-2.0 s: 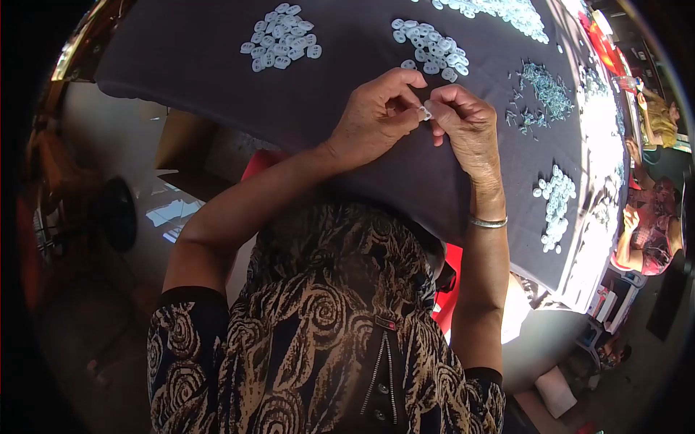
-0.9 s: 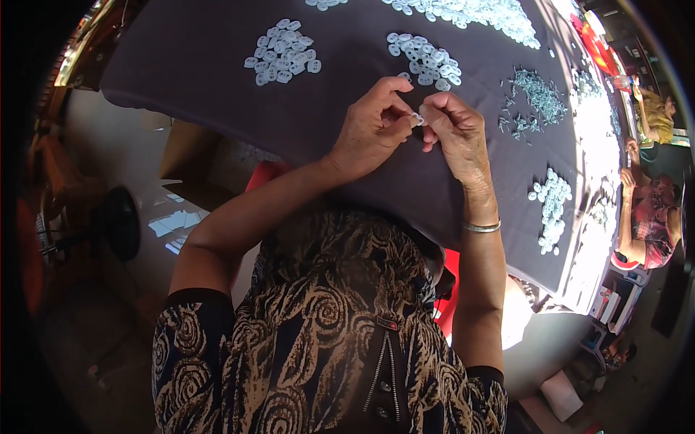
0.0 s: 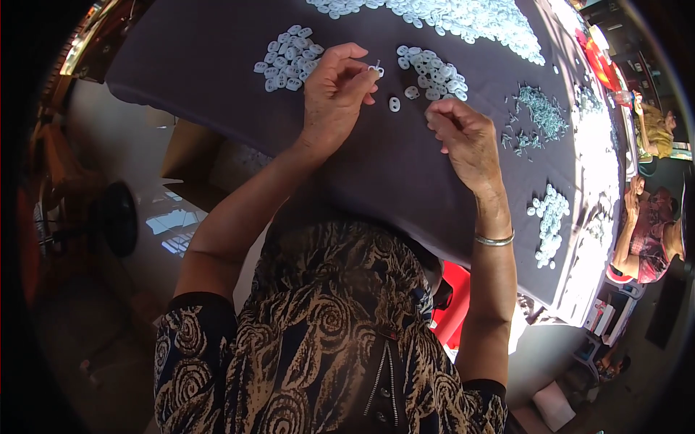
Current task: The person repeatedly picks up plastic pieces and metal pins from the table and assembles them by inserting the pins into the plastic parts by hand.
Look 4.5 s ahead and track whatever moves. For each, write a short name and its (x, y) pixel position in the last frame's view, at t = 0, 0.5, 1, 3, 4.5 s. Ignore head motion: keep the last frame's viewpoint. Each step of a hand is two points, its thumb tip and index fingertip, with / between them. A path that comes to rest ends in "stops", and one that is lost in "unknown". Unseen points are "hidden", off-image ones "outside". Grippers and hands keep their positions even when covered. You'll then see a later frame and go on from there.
small white plastic insert: (377, 72) (377, 71) (390, 85) hidden hidden
thin metal pin: (378, 63) (378, 62) (392, 77) hidden hidden
white oval plastic shell: (394, 104) (387, 101) hidden (432, 122) (427, 126)
left hand: (375, 73)/(369, 54) (376, 74)/(370, 55) (389, 89)/(385, 69) unknown
right hand: (434, 114)/(430, 113) (391, 103)/(403, 100) (413, 119)/(418, 110) (442, 117)/(446, 122) (426, 139)/(427, 121)

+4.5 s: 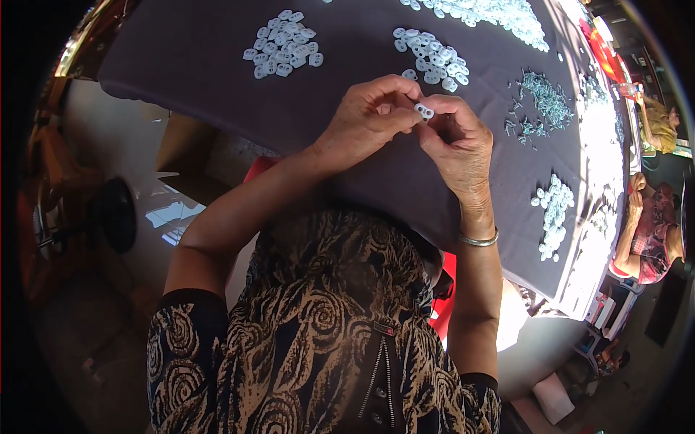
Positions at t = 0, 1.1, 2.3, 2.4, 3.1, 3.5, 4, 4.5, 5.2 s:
white oval plastic shell: (425, 111) (420, 129) (302, 37) (304, 35) hidden hidden hidden hidden hidden
small white plastic insert: hidden hidden hidden hidden (444, 92) (442, 112) (424, 115) (415, 115) (422, 125)
left hand: (420, 115)/(423, 102) (414, 119)/(425, 100) (302, 37)/(305, 31) (300, 34)/(303, 27) (393, 72)/(382, 103) (419, 105)/(415, 100) (420, 122)/(429, 89) (411, 120)/(419, 93) (417, 126)/(420, 99)
right hand: (425, 125)/(425, 106) (405, 132)/(420, 122) (498, 102)/(493, 109) (494, 103)/(489, 107) (448, 97)/(457, 93) (449, 112)/(449, 106) (432, 121)/(434, 116) (423, 123)/(426, 120) (514, 128)/(517, 125)

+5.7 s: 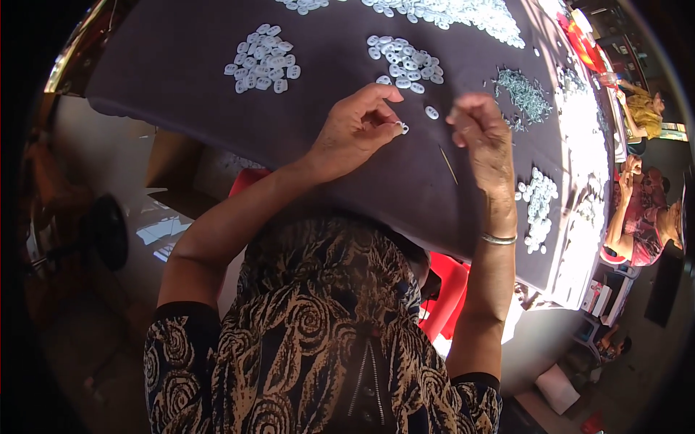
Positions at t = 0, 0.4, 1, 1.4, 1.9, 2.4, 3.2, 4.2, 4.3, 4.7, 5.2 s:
small white plastic insert: (403, 128) (405, 128) (404, 127) (404, 127) (401, 125) (401, 124) (365, 87) (387, 109) (391, 113) (399, 122) (396, 122)
thin metal pin: hidden hidden hidden hidden hidden hidden (367, 79) (390, 101) (392, 105) (401, 114) (398, 116)
white oval plastic shell: hidden hidden hidden hidden hidden hidden hidden (416, 89) (414, 91) (415, 98) (401, 107)
right hand: (459, 111)/(455, 115) (414, 109)/(411, 109) (410, 113)/(406, 113) (408, 115)/(404, 116) (402, 118)/(401, 117) (404, 115)/(401, 117) (418, 98)/(415, 97) (419, 91)/(425, 87) (417, 94)/(422, 89) (420, 94)/(421, 89) (407, 105)/(405, 100)

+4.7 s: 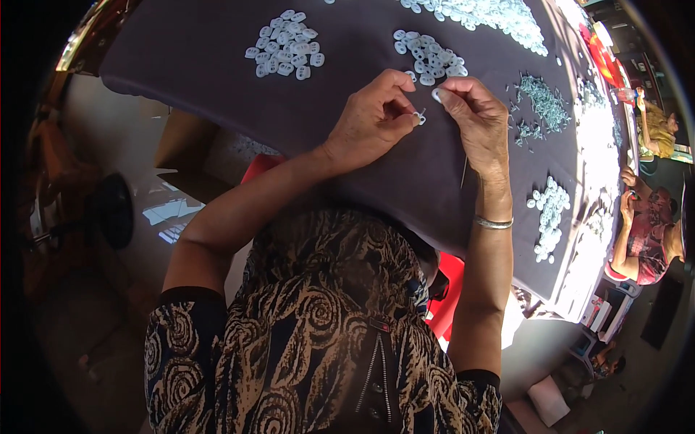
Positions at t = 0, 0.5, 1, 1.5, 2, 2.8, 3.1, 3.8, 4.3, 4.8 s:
white oval plastic shell: (438, 95) (424, 104) (424, 104) (422, 106) (416, 111) (425, 110) (418, 113) (410, 126) (392, 103) hidden
left hand: (416, 118)/(414, 92) (413, 120)/(413, 87) (413, 121)/(412, 90) (413, 120)/(413, 88) (413, 118)/(414, 84) (417, 106)/(421, 97) (417, 111)/(422, 96) (404, 115)/(428, 99) (393, 97)/(410, 85) (353, 53)/(356, 45)
right hand: (444, 92)/(444, 87) (430, 102)/(428, 97) (428, 102)/(428, 98) (428, 102)/(427, 98) (422, 110)/(421, 104) (417, 119)/(427, 107) (406, 124)/(419, 100) (389, 132)/(416, 127) (403, 119)/(426, 119) (453, 114)/(460, 112)

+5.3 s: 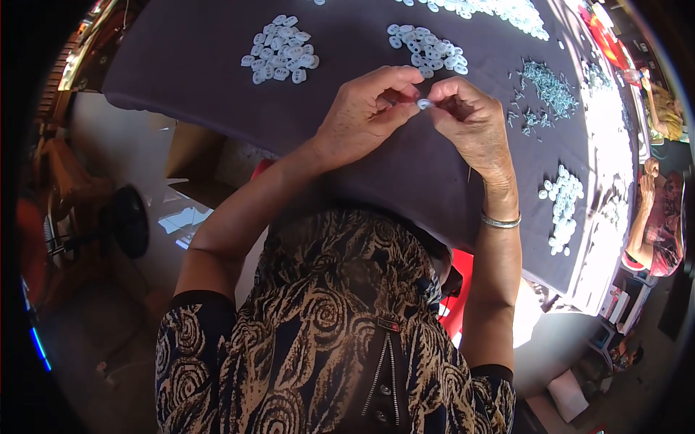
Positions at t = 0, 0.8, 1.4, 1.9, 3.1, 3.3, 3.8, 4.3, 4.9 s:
white oval plastic shell: (424, 104) hidden hidden hidden (418, 95) (415, 92) (411, 99) (412, 108) (406, 99)
left hand: (412, 107)/(422, 77) (413, 115)/(420, 87) (404, 112)/(413, 85) (399, 96)/(402, 79) (396, 93)/(397, 76) (403, 97)/(405, 69) (408, 103)/(408, 70) (411, 111)/(415, 79) (400, 96)/(405, 84)
right hand: (431, 108)/(433, 101) (412, 129)/(423, 119) (413, 104)/(411, 102) (460, 102)/(463, 101) (420, 96)/(427, 91) (419, 95)/(423, 96) (429, 91)/(425, 87) (424, 103)/(424, 101) (427, 100)/(419, 99)

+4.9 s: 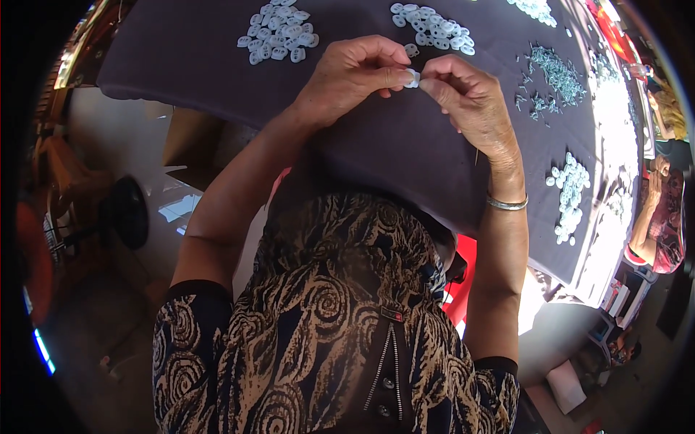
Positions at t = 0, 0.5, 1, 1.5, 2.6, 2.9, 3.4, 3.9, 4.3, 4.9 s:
white oval plastic shell: (412, 78) (413, 76) (411, 82) (350, 33) (317, 19) stops
white oval plastic shell: (410, 50) (410, 50) (410, 50) (410, 50) (403, 54) (394, 53) (373, 40) stops
small white plastic insert: hidden hidden hidden hidden hidden hidden (436, 61) (427, 70) (422, 79) (413, 76)
left hand: (406, 75)/(411, 63) (410, 80)/(416, 61) (408, 89)/(416, 65) (354, 39)/(356, 25) (376, 52)/(381, 36) (384, 56)/(394, 33) (370, 50)/(379, 29) (412, 74)/(418, 49) (408, 80)/(432, 68) (408, 81)/(412, 70)
right hand: (434, 80)/(426, 79) (424, 84)/(419, 85) (423, 88)/(418, 87) (479, 60)/(475, 60) (405, 55)/(417, 48) (401, 62)/(404, 59) (443, 60)/(436, 54) (436, 72)/(427, 66) (437, 74)/(426, 71) (428, 80)/(419, 81)

